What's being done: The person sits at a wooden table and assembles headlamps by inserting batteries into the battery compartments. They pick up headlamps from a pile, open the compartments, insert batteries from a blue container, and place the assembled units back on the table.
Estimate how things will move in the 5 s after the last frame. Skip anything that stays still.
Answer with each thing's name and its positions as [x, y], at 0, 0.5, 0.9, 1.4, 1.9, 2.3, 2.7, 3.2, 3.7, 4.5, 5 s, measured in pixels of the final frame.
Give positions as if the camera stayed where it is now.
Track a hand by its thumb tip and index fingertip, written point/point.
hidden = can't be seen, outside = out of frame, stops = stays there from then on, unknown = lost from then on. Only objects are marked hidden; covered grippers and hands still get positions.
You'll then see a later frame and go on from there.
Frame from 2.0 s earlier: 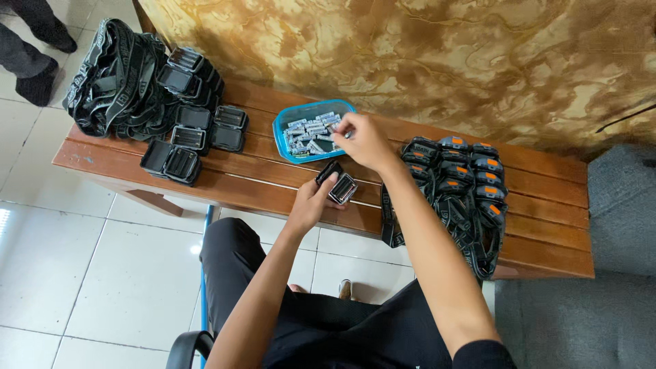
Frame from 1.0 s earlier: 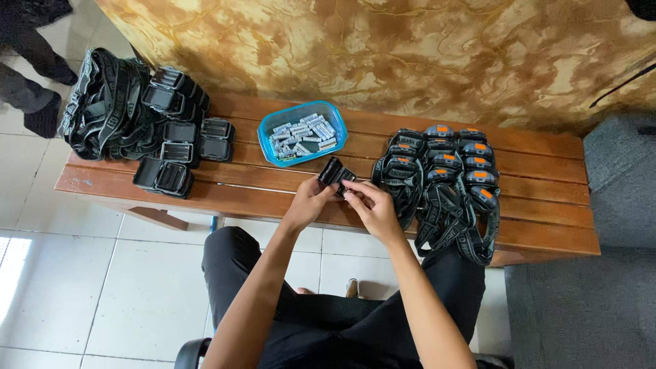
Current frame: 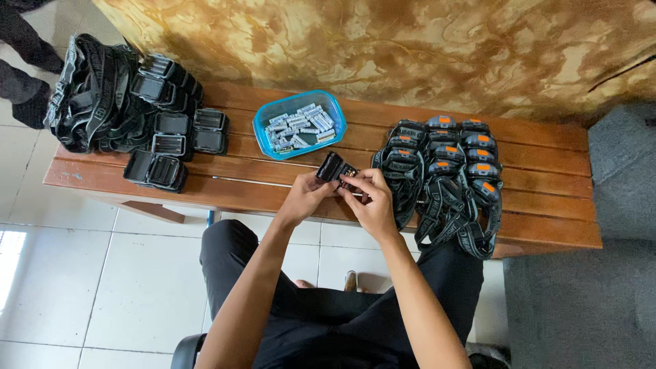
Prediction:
black and copper battery: [348, 176] [348, 180] [349, 182] [348, 184] [350, 183] [346, 180] [345, 180] [345, 183] [340, 181] [332, 178] [328, 180]
left hand: [343, 182]/[344, 180] [342, 183]/[343, 183] [342, 184]/[345, 183] [342, 184]/[344, 183] [341, 183]/[344, 182] [339, 186]/[343, 174] [344, 189]/[347, 175] [340, 184]/[345, 177] [340, 185]/[343, 176] [326, 171]/[335, 161] [329, 173]/[333, 160]
right hand: [341, 190]/[343, 176] [341, 189]/[343, 177] [344, 192]/[346, 181] [344, 189]/[344, 179] [343, 191]/[350, 173] [353, 183]/[358, 166] [350, 184]/[360, 161] [349, 182]/[359, 169] [347, 186]/[355, 177] [348, 183]/[352, 165] [334, 123]/[334, 121]

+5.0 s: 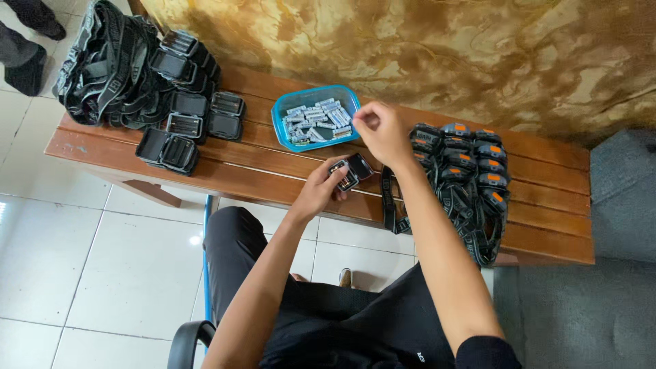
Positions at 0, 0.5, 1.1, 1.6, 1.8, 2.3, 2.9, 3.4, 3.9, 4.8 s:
black headlamp with orange button: [351, 171] [347, 176] [348, 171] [356, 170] [359, 174] [361, 181] [360, 179] [360, 182] [361, 187] [360, 179]
black and copper battery: hidden hidden [347, 120] [388, 165] [373, 178] [365, 176] [358, 179] [356, 181] [356, 187] [356, 176]
left hand: [346, 169]/[350, 157] [346, 171]/[352, 159] [342, 167]/[348, 155] [356, 183]/[355, 149] [355, 183]/[358, 154] [356, 179]/[364, 168] [349, 173]/[360, 165] [349, 174]/[361, 168] [353, 179]/[362, 171] [356, 184]/[355, 174]
right hand: [355, 119]/[355, 118] [308, 142]/[306, 140] [347, 130]/[347, 118] [389, 163]/[390, 155] [376, 178]/[376, 169] [371, 177]/[372, 171] [360, 191]/[357, 190] [355, 193]/[361, 179] [355, 199]/[357, 179] [357, 191]/[371, 159]

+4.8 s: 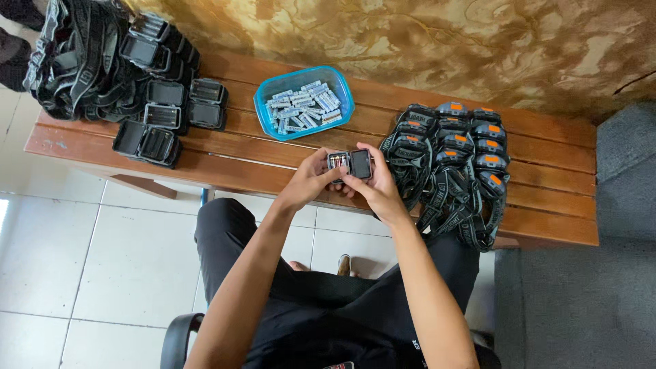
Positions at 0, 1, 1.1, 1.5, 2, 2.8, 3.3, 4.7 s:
black and copper battery: [344, 162] [348, 162] [348, 161] [348, 159] [363, 160] [361, 125] hidden [318, 108]
light blue battery: hidden hidden hidden hidden hidden hidden [321, 103] [338, 168]
left hand: [345, 170]/[344, 159] [342, 162]/[344, 155] [342, 161]/[345, 154] [335, 157]/[340, 149] [333, 157]/[342, 147] [328, 155]/[335, 149] [328, 153]/[336, 148] [324, 151]/[341, 146]
right hand: [345, 177]/[360, 143] [352, 169]/[353, 165] [354, 166]/[354, 165] [361, 164]/[357, 159] [369, 168]/[374, 153] [362, 133]/[365, 125] [310, 104]/[313, 108] [338, 180]/[338, 179]

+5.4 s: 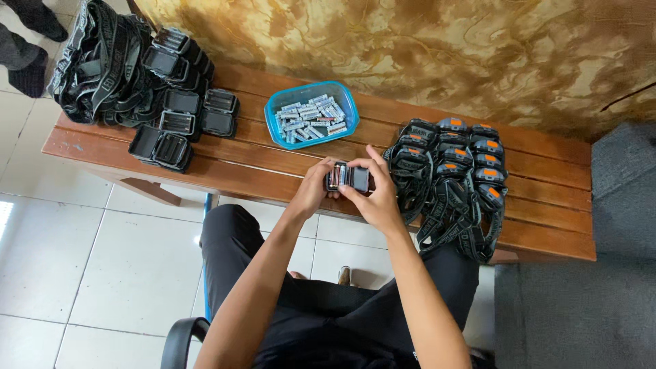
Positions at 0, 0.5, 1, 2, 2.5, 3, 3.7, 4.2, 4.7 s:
black headlamp with orange button: [347, 178] [346, 174] [348, 170] [349, 167] [345, 168] [351, 170] [357, 177] [370, 178] [365, 175]
left hand: [331, 163]/[346, 167] [330, 160]/[345, 168] [343, 168]/[348, 164] [329, 159]/[344, 151] [337, 160]/[339, 159] [342, 166]/[344, 156] [353, 173]/[352, 161] [328, 153]/[341, 159] [355, 174]/[357, 159]
right hand: [341, 187]/[350, 164] [339, 185]/[338, 168] [356, 180]/[362, 156] [373, 168]/[362, 158] [351, 177]/[352, 166] [349, 181]/[355, 164] [350, 186]/[357, 157] [359, 182]/[364, 163] [356, 186]/[367, 153]

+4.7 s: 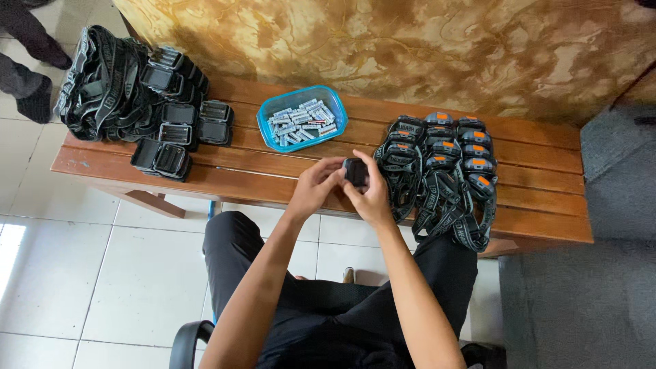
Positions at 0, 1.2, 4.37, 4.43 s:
black lettered headlamp strap: hidden hidden [161, 29] [183, 28]
black lettered headlamp strap: hidden hidden [132, 127] [127, 102]
left hand: [345, 172]/[346, 158] [342, 171]/[341, 162] outside outside
right hand: [347, 184]/[355, 151] [343, 182]/[348, 167] [207, 122]/[234, 66] [185, 100]/[209, 46]

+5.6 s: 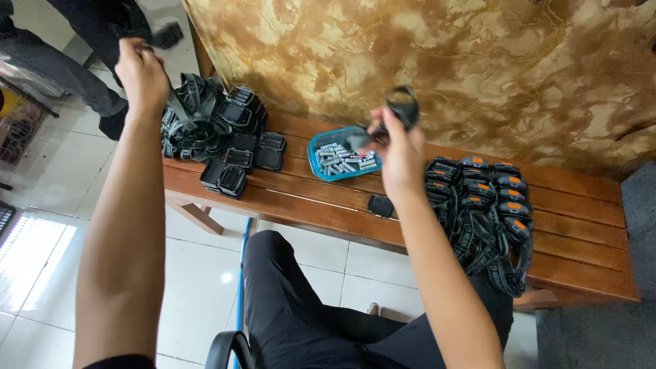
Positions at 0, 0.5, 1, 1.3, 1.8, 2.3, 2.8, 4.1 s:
black lettered headlamp strap: [392, 118] [416, 186] [414, 215] [399, 206] [413, 201] [402, 210] [443, 218] [393, 266]
black lettered headlamp strap: [167, 77] [202, 102] [207, 123] stops
left hand: [145, 56]/[154, 48] [214, 116]/[176, 83] [398, 222]/[399, 211] [349, 199]/[355, 204] [338, 213]/[334, 200] [339, 212]/[338, 198] [420, 275]/[421, 248] [395, 280]/[401, 257]
right hand: [385, 115]/[373, 116] [428, 164]/[411, 162] [426, 191]/[403, 183] [455, 192]/[448, 217] [518, 211]/[508, 222] [474, 234]/[470, 222] [463, 226]/[441, 185] [408, 277]/[407, 256]

